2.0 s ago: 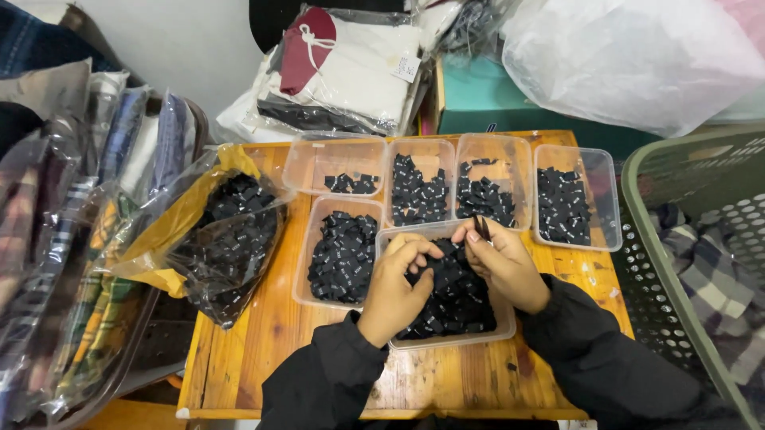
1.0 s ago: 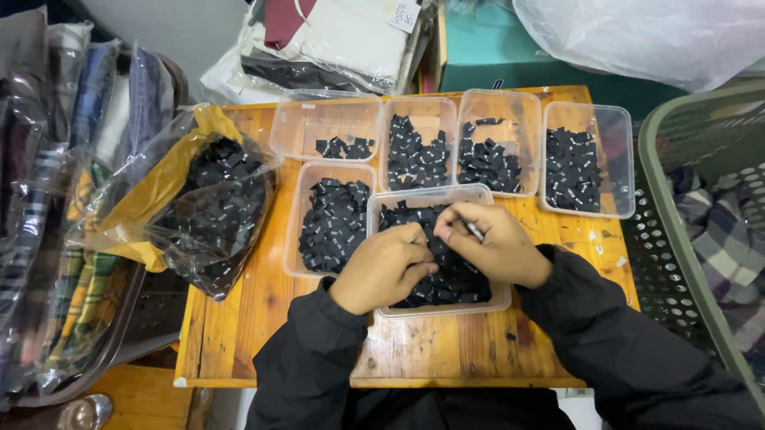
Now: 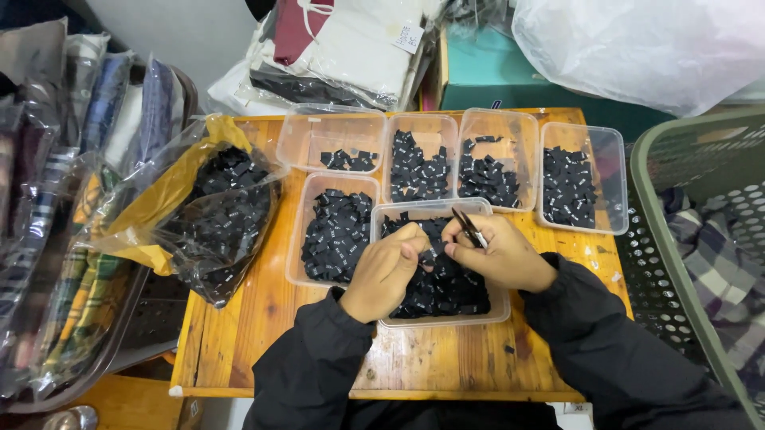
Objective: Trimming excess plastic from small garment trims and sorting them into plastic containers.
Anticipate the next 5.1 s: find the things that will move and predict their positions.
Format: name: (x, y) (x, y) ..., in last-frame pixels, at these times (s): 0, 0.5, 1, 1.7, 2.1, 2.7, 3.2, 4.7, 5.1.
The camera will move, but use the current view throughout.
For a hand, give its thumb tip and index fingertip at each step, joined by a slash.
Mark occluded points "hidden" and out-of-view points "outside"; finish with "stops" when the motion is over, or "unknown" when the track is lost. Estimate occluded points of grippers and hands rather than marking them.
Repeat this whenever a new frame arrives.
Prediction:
black thread snips: (470, 229) (469, 221) (472, 224) (444, 240) (443, 246) (443, 246) (443, 245) (442, 247) (454, 235)
left hand: (405, 236)/(425, 272) (440, 259)/(438, 254) (438, 255)/(440, 239) (423, 245)/(431, 258) (427, 243)/(434, 258) (428, 240)/(433, 262) (429, 241)/(432, 263) (431, 242)/(431, 265) (431, 244)/(441, 251)
right hand: (447, 247)/(442, 244) (460, 232)/(448, 236) (445, 229)/(441, 229) (439, 228)/(446, 274) (435, 232)/(452, 273) (438, 233)/(461, 271) (437, 230)/(461, 270) (437, 234)/(465, 274) (458, 211)/(448, 262)

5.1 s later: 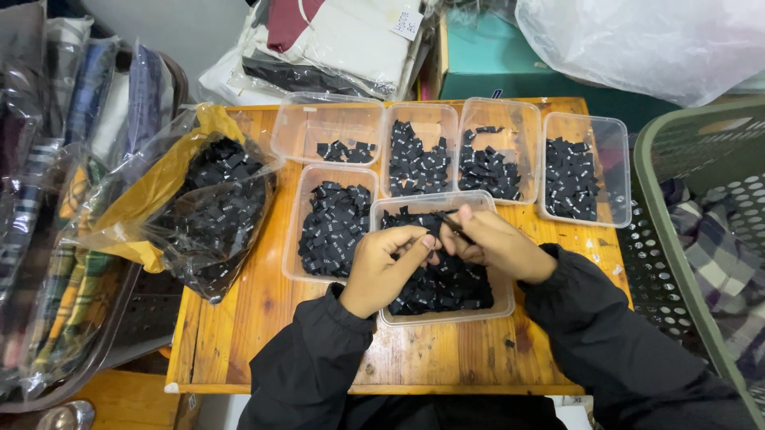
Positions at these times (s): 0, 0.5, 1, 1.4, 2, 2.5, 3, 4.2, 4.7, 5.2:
black thread snips: (455, 227) (471, 218) (474, 223) (477, 213) (471, 220) (472, 216) (444, 226) (463, 212) (468, 217) (493, 176)
small black size label: (435, 239) (438, 240) (440, 241) (440, 233) (444, 235) (434, 233) (429, 218) (429, 224) (432, 227) hidden
left hand: (432, 237)/(442, 244) (437, 244)/(446, 232) (437, 238)/(442, 232) (434, 241)/(438, 226) (442, 243)/(436, 233) (429, 234)/(433, 233) (420, 222)/(426, 218) (426, 225)/(432, 227) (421, 226)/(434, 230) (442, 284)/(435, 267)
right hand: (460, 202)/(449, 255) (434, 244)/(437, 234) (441, 244)/(441, 234) (452, 225)/(446, 223) (440, 239)/(438, 232) (442, 222)/(438, 226) (447, 217)/(439, 252) (453, 216)/(442, 223) (443, 223)/(440, 223) (467, 188)/(466, 184)

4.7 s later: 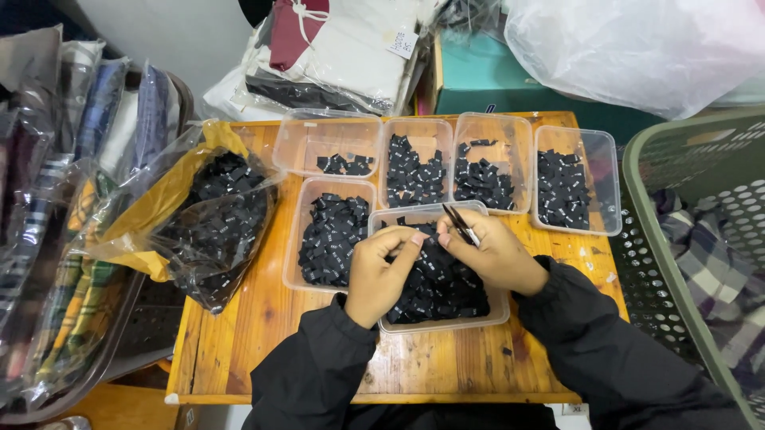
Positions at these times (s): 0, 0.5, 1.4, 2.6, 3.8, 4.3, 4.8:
black thread snips: (463, 227) (485, 188) (473, 202) (469, 248) (471, 244) (470, 243) (471, 249)
small black size label: hidden hidden (444, 272) (436, 247) (438, 248) (433, 237) (440, 257)
left hand: (418, 235)/(430, 239) (439, 293)/(432, 277) (444, 271)/(446, 266) (430, 252)/(436, 261) (437, 253)/(439, 255) (411, 234)/(437, 226) (440, 263)/(438, 239)
right hand: (439, 233)/(435, 232) (462, 199)/(461, 196) (451, 194)/(444, 188) (446, 244)/(443, 252) (447, 238)/(441, 246) (446, 243)/(442, 245) (441, 255)/(442, 258)

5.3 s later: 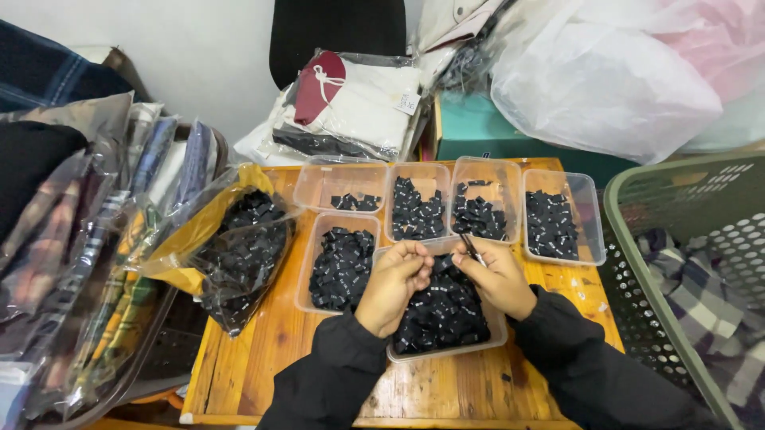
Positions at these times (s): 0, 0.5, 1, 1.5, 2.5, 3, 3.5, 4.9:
black thread snips: (472, 250) (468, 255) (450, 261) stops
left hand: (422, 258)/(428, 250) (449, 268)/(447, 270) (432, 259)/(439, 260) (438, 258)/(445, 260) (437, 265)/(444, 263) stops
right hand: (455, 252)/(449, 259) (445, 260)/(444, 265) (453, 246)/(439, 276) (453, 247)/(452, 284) (449, 248)/(457, 288) stops

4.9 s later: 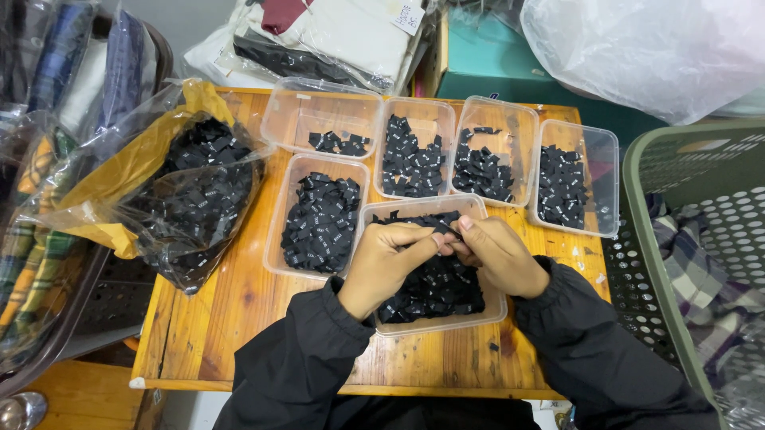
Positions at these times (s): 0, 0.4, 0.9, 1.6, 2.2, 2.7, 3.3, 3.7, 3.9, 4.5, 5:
black thread snips: (453, 231) (454, 232) (453, 231) (455, 230) (455, 231) (455, 233) (478, 222) (482, 218) (480, 218) (453, 229) (449, 227)
left hand: (445, 237)/(452, 234) (445, 238)/(453, 235) (445, 238)/(453, 236) (446, 241)/(453, 234) (445, 240)/(453, 235) (445, 240)/(453, 237) (445, 241)/(451, 239) (434, 232)/(439, 227) (429, 230)/(438, 224) (434, 225)/(440, 219) (437, 223)/(440, 215)
right hand: (461, 213)/(465, 261) (461, 215)/(465, 262) (459, 212)/(467, 261) (460, 214)/(468, 261) (460, 213)/(464, 261) (458, 214)/(464, 260) (448, 228)/(447, 220) (453, 220)/(451, 221) (453, 222)/(451, 226) (462, 218)/(441, 252) (459, 212)/(452, 257)

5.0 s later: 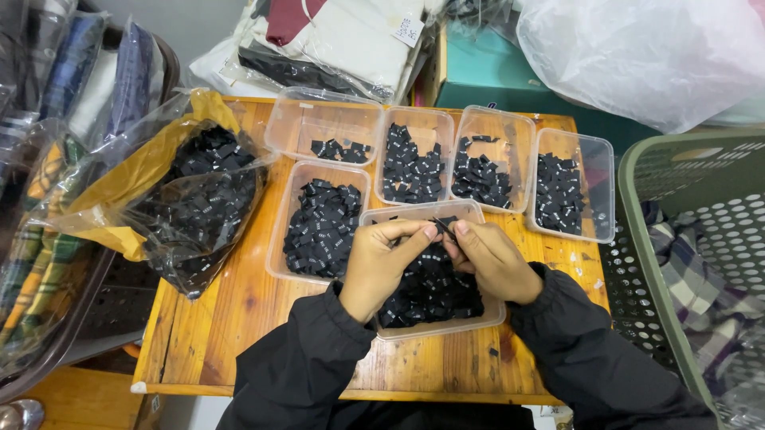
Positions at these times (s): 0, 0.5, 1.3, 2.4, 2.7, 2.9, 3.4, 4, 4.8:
black thread snips: (448, 232) (448, 232) (472, 230) (474, 231) (475, 228) (471, 229) (453, 231) (448, 235) (446, 235)
small black size label: (438, 227) (438, 229) (444, 237) (444, 242) (448, 242) (445, 240) (436, 228) stops
left hand: (436, 228)/(440, 220) (437, 230)/(440, 225) (444, 235)/(449, 235) (442, 241)/(445, 238) (455, 254)/(448, 233) (448, 246)/(445, 238) (439, 229)/(438, 222) stops
right hand: (458, 217)/(451, 261) (455, 217)/(458, 264) (441, 233)/(440, 222) (447, 244)/(445, 236) (453, 227)/(448, 227) (449, 234)/(447, 232) (465, 221)/(438, 246) (459, 222)/(453, 263) (455, 221)/(458, 263)

